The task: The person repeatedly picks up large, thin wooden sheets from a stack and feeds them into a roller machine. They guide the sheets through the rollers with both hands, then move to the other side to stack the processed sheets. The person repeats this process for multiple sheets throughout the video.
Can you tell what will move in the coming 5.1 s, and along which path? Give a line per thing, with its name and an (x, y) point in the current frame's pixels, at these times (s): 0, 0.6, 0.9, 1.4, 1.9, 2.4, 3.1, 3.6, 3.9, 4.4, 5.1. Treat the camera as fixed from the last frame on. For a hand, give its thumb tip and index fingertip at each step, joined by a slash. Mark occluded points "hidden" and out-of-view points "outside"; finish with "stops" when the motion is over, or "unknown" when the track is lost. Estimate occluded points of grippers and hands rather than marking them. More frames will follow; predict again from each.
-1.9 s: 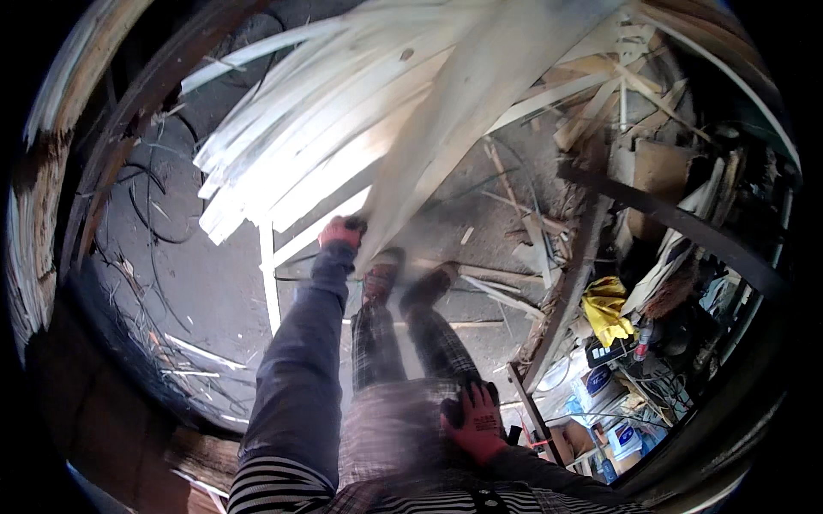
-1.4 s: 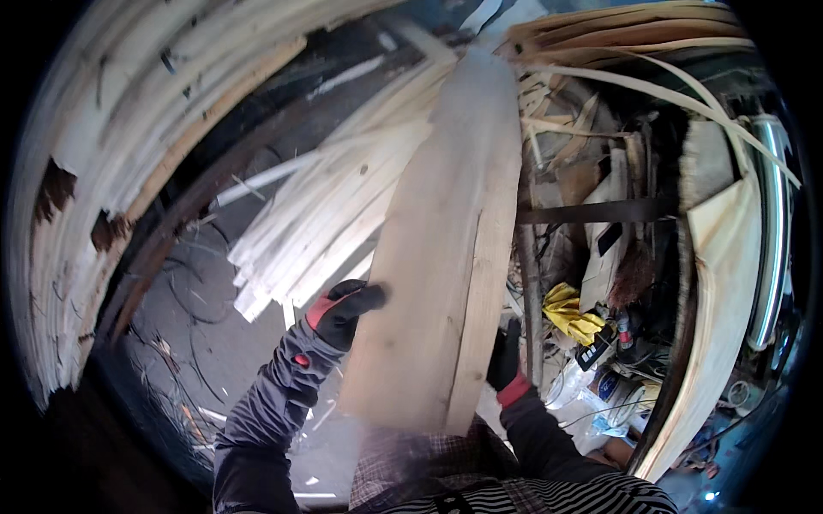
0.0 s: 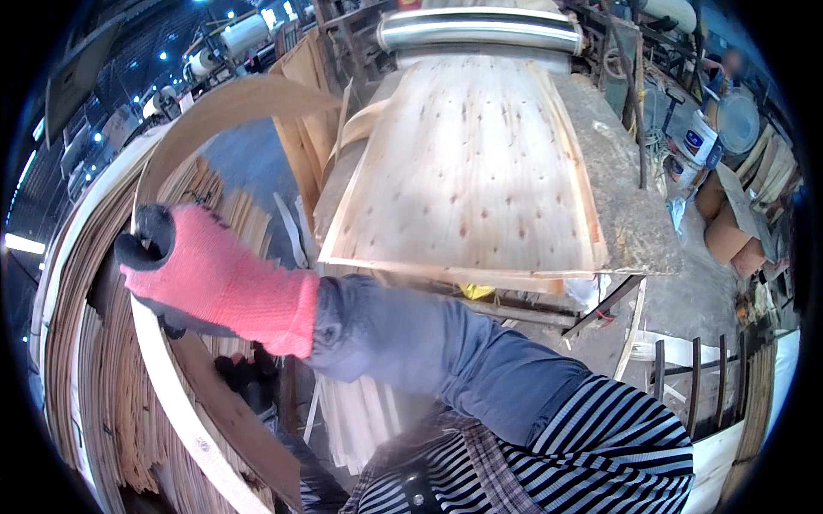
narrow wood veneer strips: (174, 148) (514, 138) (481, 127) (463, 84) (483, 103) (488, 103) (512, 140) (536, 191) (541, 190) (574, 193) (569, 165)
wide pale wood veneer sheet: hidden hidden hidden (275, 12) (275, 12) (275, 12) (275, 12) (275, 12) (409, 110) (439, 113) (411, 123)
left hand: (245, 353)/(253, 335) (416, 204)/(426, 202) (430, 193)/(440, 197) (427, 199)/(416, 191) (438, 256)/(418, 234) (435, 257)/(417, 234) (434, 256)/(417, 231) (417, 241)/(401, 225) (414, 215)/(421, 216) (435, 214)/(442, 220) (435, 192)/(438, 201)
right hand: (135, 271)/(161, 234) (544, 127)/(535, 118) (538, 166)/(532, 163) (533, 104)/(521, 104) (530, 121)/(520, 123) (560, 125)/(548, 128) (589, 196)/(580, 195) (588, 238)/(588, 234) (594, 233)/(594, 229) (633, 243)/(631, 236) (565, 185)/(565, 196)

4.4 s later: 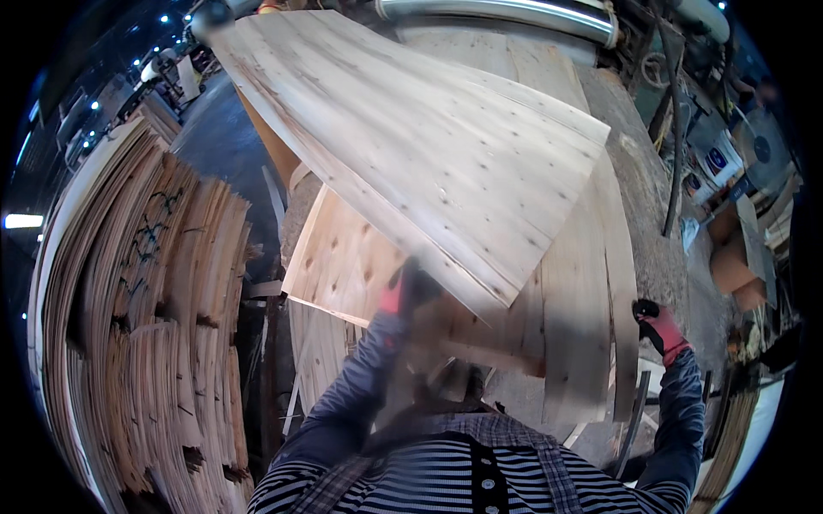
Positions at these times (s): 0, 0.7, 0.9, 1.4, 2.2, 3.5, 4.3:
wide pale wood veneer sheet: (418, 148) (363, 168) (355, 183) (413, 151) (450, 145) (324, 178) (422, 44)
left hand: (411, 262)/(421, 263) (402, 264)/(409, 267) (401, 276)/(411, 274) (450, 233)/(452, 248) (421, 188)/(433, 191) (313, 193)/(328, 194) (381, 254)/(382, 210)
right hand: (640, 312)/(640, 300) (579, 236)/(577, 243) (577, 247)/(574, 253) (586, 265)/(582, 263) (606, 176)/(592, 171) (459, 327)/(481, 308) (584, 38)/(555, 36)

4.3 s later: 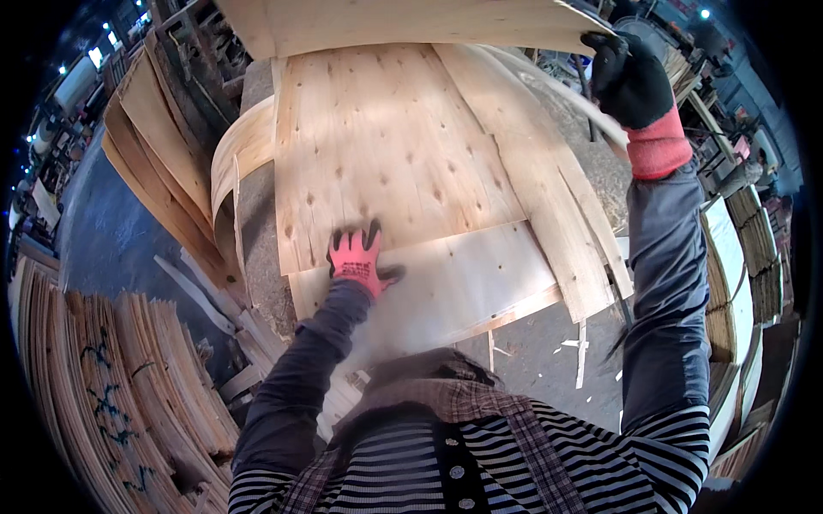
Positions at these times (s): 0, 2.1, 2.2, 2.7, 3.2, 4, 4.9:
wide pale wood veneer sheet: (411, 23) (358, 139) (348, 137) (361, 132) (371, 134) stops
left hand: (399, 272)/(375, 227) (429, 290)/(424, 277) (421, 290)/(420, 280) (419, 279)/(413, 267) (411, 295)/(417, 273) (417, 299)/(422, 271) (417, 301)/(420, 271)
right hand: (623, 37)/(591, 28) (435, 237)/(420, 250) (421, 231)/(407, 241) (413, 224)/(400, 228) (513, 200)/(448, 198) (458, 298)/(464, 270) (456, 300)/(463, 272)

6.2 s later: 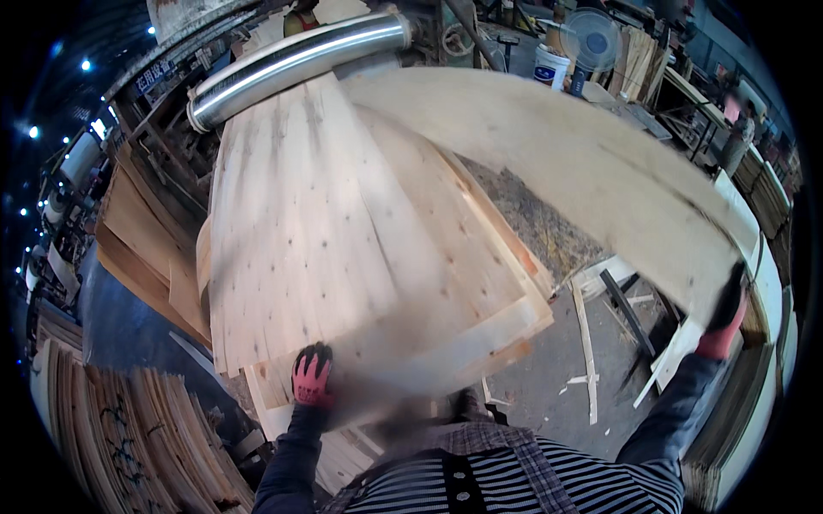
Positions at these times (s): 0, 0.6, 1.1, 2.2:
narrow wood veneer strips: (572, 154) (480, 167) stops
long metal lever rod: (473, 32) (473, 32) (473, 32) (496, 56)
left hand: (334, 388)/(328, 362) (336, 391)/(331, 363) (461, 319)/(445, 280) (518, 167)/(497, 168)
right hand: (737, 282)/(729, 263) (588, 254)/(575, 257) (646, 292)/(645, 286) (605, 148)/(595, 139)

